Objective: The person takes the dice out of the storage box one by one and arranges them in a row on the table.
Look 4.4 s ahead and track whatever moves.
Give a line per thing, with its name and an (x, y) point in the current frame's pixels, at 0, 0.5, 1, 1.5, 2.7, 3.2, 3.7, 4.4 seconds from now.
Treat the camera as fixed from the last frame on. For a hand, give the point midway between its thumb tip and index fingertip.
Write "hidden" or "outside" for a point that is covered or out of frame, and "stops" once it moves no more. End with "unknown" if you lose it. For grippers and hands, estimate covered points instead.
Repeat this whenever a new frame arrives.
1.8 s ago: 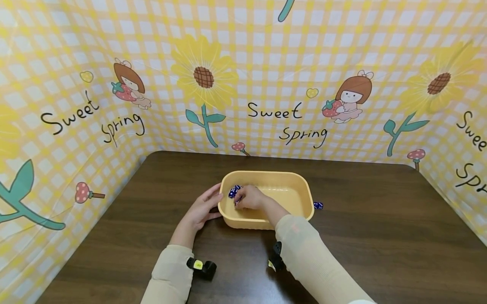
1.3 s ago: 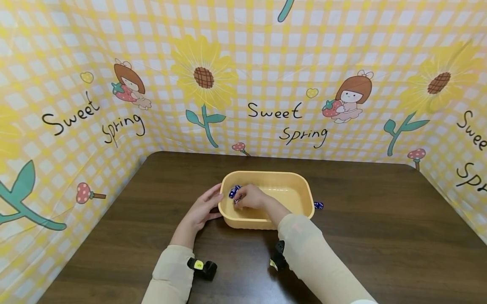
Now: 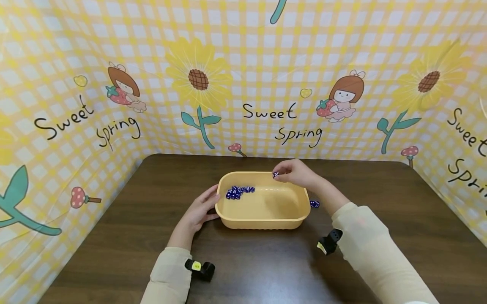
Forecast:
blue die with white pips: (275, 175) (304, 172) (321, 186) (323, 200) (322, 204) stops
right hand: (265, 176) (292, 173) (310, 187) (313, 200) (311, 204) (315, 197) (317, 180) (301, 162)

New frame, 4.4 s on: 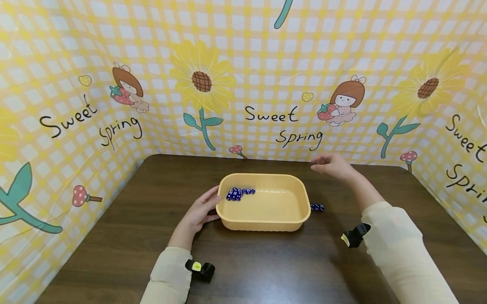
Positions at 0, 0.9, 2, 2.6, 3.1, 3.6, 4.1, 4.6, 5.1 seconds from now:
right hand: (302, 165) (266, 165) (235, 183) (232, 191) (229, 194) (230, 197) (231, 199) stops

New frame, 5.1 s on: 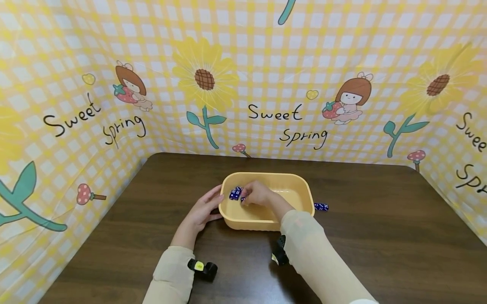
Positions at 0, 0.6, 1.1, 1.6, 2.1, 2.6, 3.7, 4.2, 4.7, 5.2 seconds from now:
blue die with white pips: (243, 200) (251, 188) (274, 180) (305, 170) (324, 180) (330, 195) (331, 206) stops
right hand: (235, 201) (244, 188) (264, 180) (294, 171) (314, 180) (322, 195) (321, 205) (321, 206) (324, 195) (316, 176)

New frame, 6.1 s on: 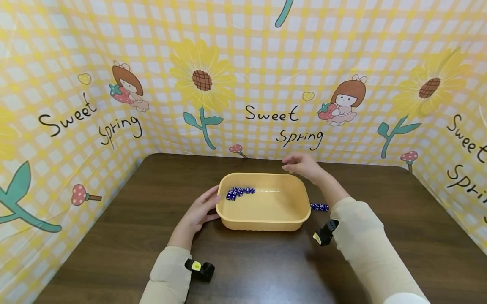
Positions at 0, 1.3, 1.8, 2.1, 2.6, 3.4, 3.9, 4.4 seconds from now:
blue die with white pips: (253, 191) (253, 191) (253, 191) (252, 191) (254, 192) (254, 194) (254, 190) (262, 181)
right hand: (274, 165) (243, 187) (243, 190) (243, 191) (244, 194) (245, 196) (246, 191) (253, 182)

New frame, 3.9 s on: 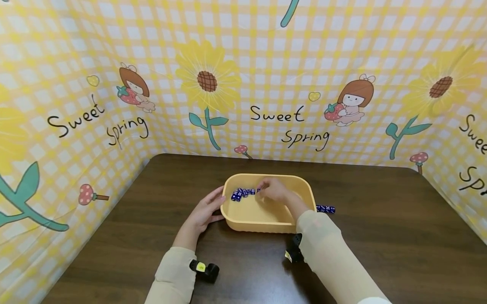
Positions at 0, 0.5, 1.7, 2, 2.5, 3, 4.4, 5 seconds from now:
blue die with white pips: (259, 191) (267, 182) (329, 185) (336, 194) (342, 204) (339, 208) stops
right hand: (251, 192) (258, 183) (319, 184) (326, 193) (331, 202) (329, 207) (331, 200) (329, 179)

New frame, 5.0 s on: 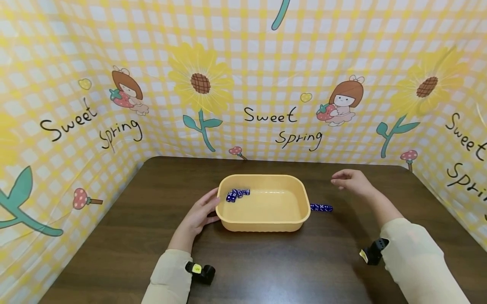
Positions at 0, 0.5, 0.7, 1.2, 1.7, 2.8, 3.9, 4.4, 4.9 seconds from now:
right hand: (323, 178) (308, 168) (299, 166) (275, 166) (253, 171) (235, 188) (240, 195) stops

